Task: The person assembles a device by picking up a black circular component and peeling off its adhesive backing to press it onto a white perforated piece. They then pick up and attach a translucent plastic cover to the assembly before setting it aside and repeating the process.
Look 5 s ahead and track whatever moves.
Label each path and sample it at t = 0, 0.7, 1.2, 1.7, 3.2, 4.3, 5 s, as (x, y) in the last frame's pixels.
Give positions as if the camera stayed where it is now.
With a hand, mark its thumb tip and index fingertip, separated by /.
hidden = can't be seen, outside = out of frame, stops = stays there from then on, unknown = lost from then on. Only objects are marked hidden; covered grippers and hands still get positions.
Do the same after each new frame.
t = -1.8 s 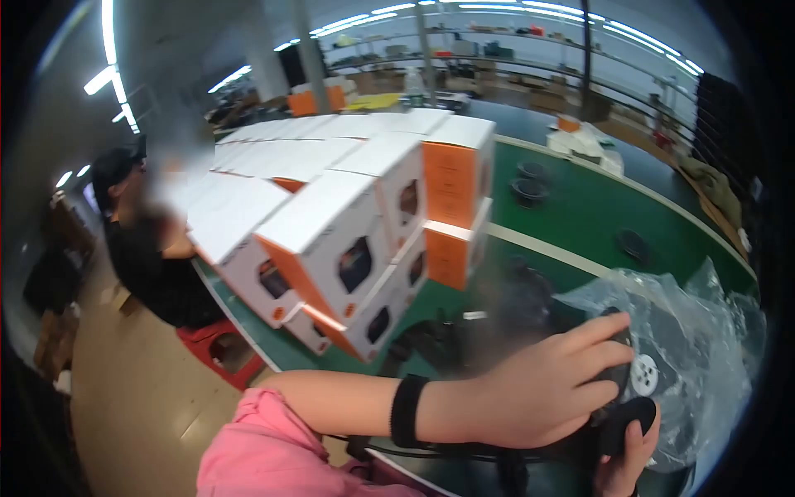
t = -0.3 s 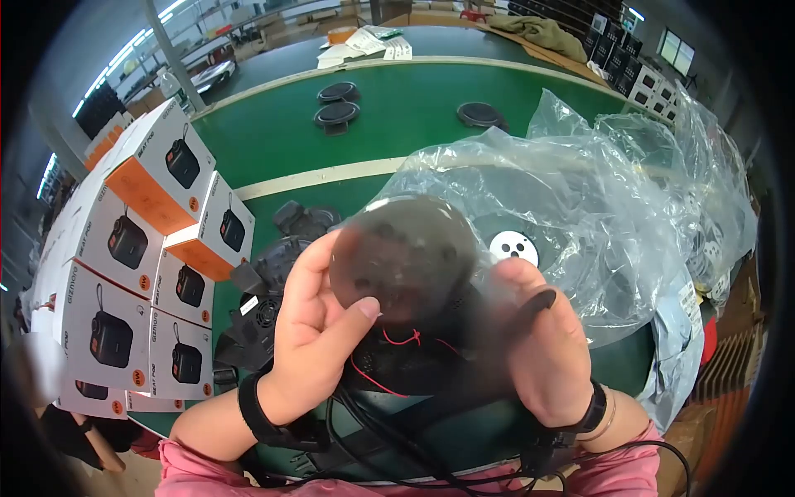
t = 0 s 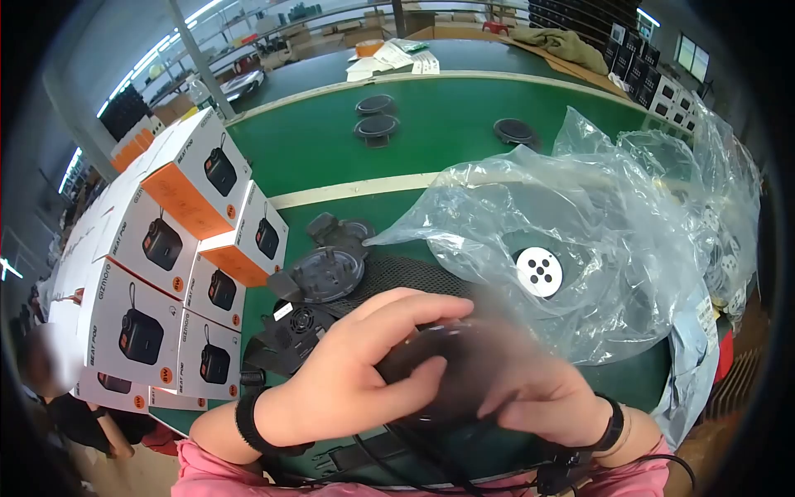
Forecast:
translucent plastic cover: (437, 367) (448, 295) (467, 336) (452, 381) (439, 393) (458, 352) (463, 208)
black circular pad: (524, 352) (477, 384) (468, 363) (467, 394) (456, 401) (459, 360) (463, 200)
left hand: (429, 370)/(461, 306) (406, 315)/(419, 287) (408, 343)/(432, 309) (442, 405)/(465, 356) (446, 397)/(452, 372) (433, 343)/(459, 327) (374, 224)/(383, 156)
right hand: (504, 415)/(489, 403) (509, 398)/(505, 391) (506, 389)/(518, 372) (516, 400)/(513, 390) (510, 401)/(506, 388) (505, 360)/(511, 340) (524, 342)/(475, 327)

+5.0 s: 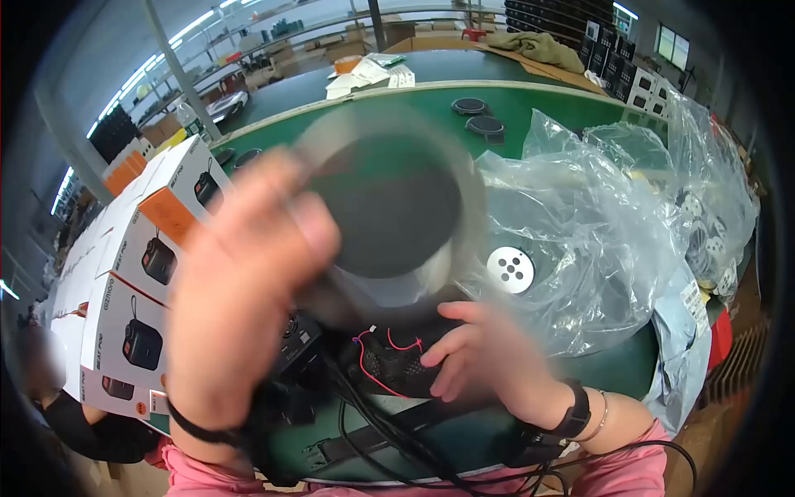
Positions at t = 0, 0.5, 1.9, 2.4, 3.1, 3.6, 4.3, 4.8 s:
translucent plastic cover: (383, 214) (399, 151) (459, 132) stops
black circular pad: (383, 207) (400, 147) (459, 130) stops
translucent plastic cover: hidden hidden (405, 348) (445, 374) (439, 383) hidden hidden hidden
black circular pad: (511, 270) (511, 270) (508, 263) (481, 287) (427, 331) hidden hidden (457, 344)
left hand: (318, 231)/(332, 177) (393, 140)/(387, 142) (396, 288)/(402, 319) (452, 352)/(454, 332) (430, 366)/(426, 357) (440, 374)/(423, 367) (442, 371)/(434, 357) (437, 395)/(419, 373)
right hand: (482, 333)/(439, 322) (466, 350)/(441, 331) (514, 280)/(515, 255) (477, 334)/(465, 305) (453, 364)/(446, 353) (463, 362)/(450, 361) (465, 359)/(453, 359) (478, 368)/(464, 355)

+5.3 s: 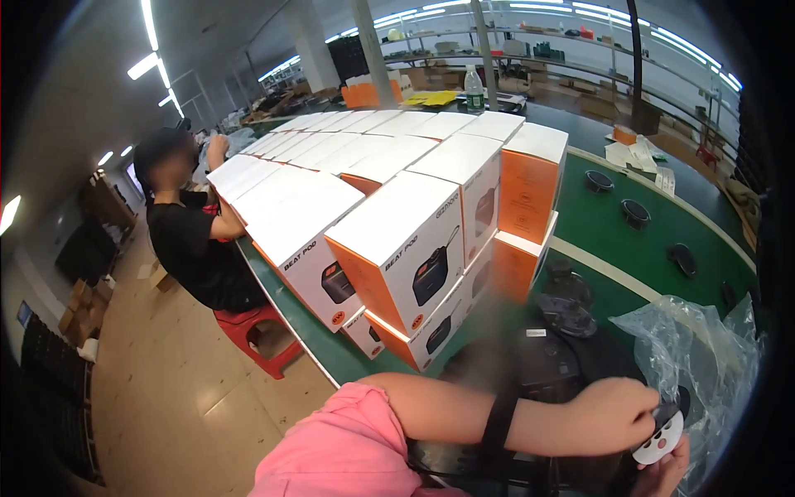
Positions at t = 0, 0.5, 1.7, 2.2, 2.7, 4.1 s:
translucent plastic cover: hidden (661, 360) (649, 420) (671, 414) (670, 418) (645, 443)
black circular pad: (671, 416) hidden (702, 432) (689, 439) (677, 449) (642, 458)
white perforated backing paper: (660, 440) (679, 410) (660, 400) stops
left hand: (643, 421)/(635, 415) (641, 351)/(640, 362) (656, 384)/(664, 374) (644, 420)/(667, 385) (662, 407)/(669, 399) (635, 457)/(662, 434)

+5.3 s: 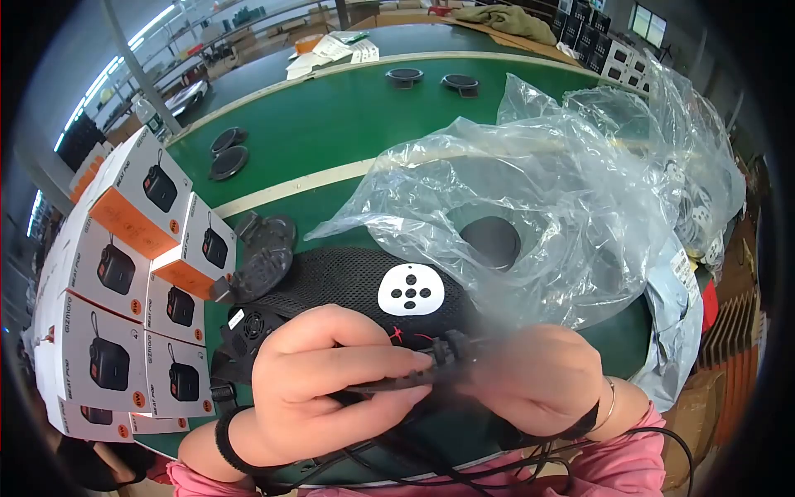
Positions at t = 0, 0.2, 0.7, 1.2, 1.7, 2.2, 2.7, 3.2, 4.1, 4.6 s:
translucent plastic cover: (404, 380) (407, 369) (422, 327) (422, 329) (422, 333) (418, 348) (421, 348) (419, 343) (269, 145) (269, 145)
black circular pad: (422, 388) (424, 376) (425, 340) (424, 342) (423, 342) (422, 355) (429, 355) (422, 349) (270, 141) (270, 141)
left hand: (410, 403)/(410, 370) (407, 394)/(406, 361) (371, 336)/(410, 307) (373, 339)/(411, 307) (379, 345)/(413, 314) (401, 357)/(416, 317) (402, 378)/(419, 315) (398, 365)/(408, 321) (258, 133)/(250, 138) (436, 105)/(435, 68)
right hand: (479, 389)/(469, 379) (470, 386)/(465, 368) (470, 339)/(469, 307) (470, 338)/(469, 310) (468, 343)/(474, 317) (473, 340)/(483, 311) (472, 342)/(450, 312) (482, 346)/(460, 295) (491, 324)/(457, 298) (517, 244)/(517, 215)

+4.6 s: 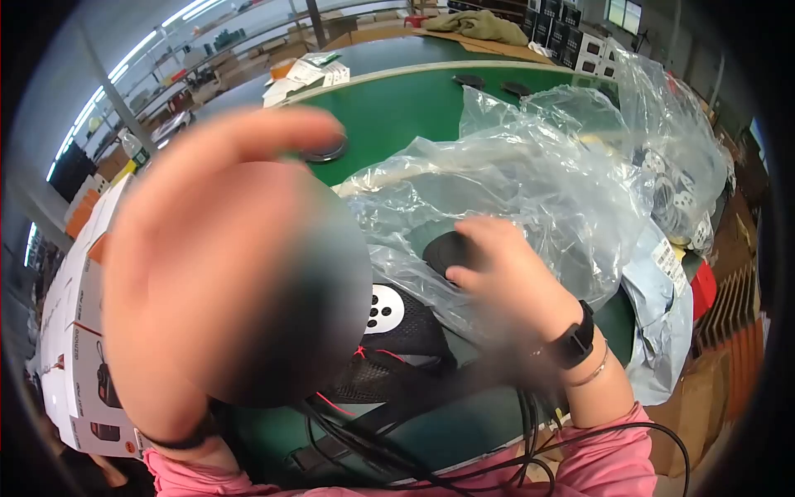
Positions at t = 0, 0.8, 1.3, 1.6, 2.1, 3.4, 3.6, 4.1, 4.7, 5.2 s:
black circular pad: (450, 255) (468, 217) (390, 325) (389, 324) (404, 313) (381, 341) (375, 332) (388, 335) (330, 276) (365, 338)
white perforated backing paper: hidden (463, 220) (382, 327) (381, 326) (397, 315) (380, 340) (375, 333) (387, 336) (412, 304) (369, 307)
left hand: (284, 191)/(317, 134) (373, 370)/(386, 344) (376, 374)/(373, 351) (371, 372)/(374, 355) (350, 353)/(358, 335) (379, 389)/(384, 373) (373, 381)/(377, 363) (388, 384)/(384, 368) (275, 293)/(287, 288) (286, 345)/(289, 328)
right hand: (468, 259)/(467, 230) (475, 239)/(472, 230) (408, 360)/(391, 340) (407, 361)/(390, 340) (426, 319)/(420, 289) (413, 370)/(405, 356) (410, 367)/(402, 352) (410, 373)/(409, 363) (432, 317)/(430, 309) (416, 338)/(398, 325)

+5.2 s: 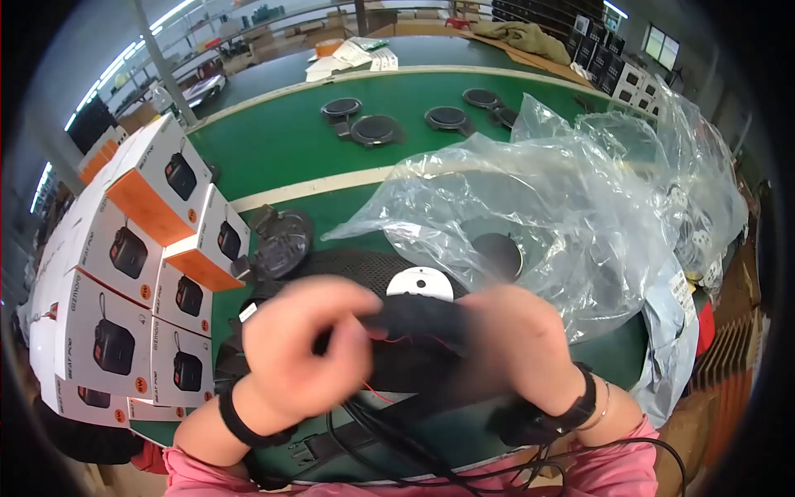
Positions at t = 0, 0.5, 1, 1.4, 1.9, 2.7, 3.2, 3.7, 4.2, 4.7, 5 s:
black circular pad: (416, 323) (439, 330) (460, 336) (476, 341) (487, 333) (481, 335) (469, 332) stops
translucent plastic cover: (345, 128) (345, 128) (345, 128) (345, 128) (345, 128) (468, 105) (414, 138) (348, 215) stops
translucent plastic cover: hidden (225, 158) (225, 158) (225, 158) (225, 158) (225, 158) (225, 158) (225, 158) (312, 153) (306, 198) (297, 248)
left hand: (360, 320)/(365, 301) (423, 406)/(438, 392) (128, 63)/(183, 53) (399, 81)/(391, 78) (429, 116)/(424, 115) (421, 131)/(438, 117) (399, 149)/(391, 144) (319, 128)/(294, 128) (314, 153)/(284, 143) (290, 167)/(298, 134) (273, 240)/(260, 187)
right hand: (479, 326)/(464, 312) (479, 364)/(472, 340) (473, 355)/(471, 337) (476, 347)/(473, 332) (475, 337)/(470, 328) (470, 339)/(466, 328) (472, 335)/(469, 322) stops

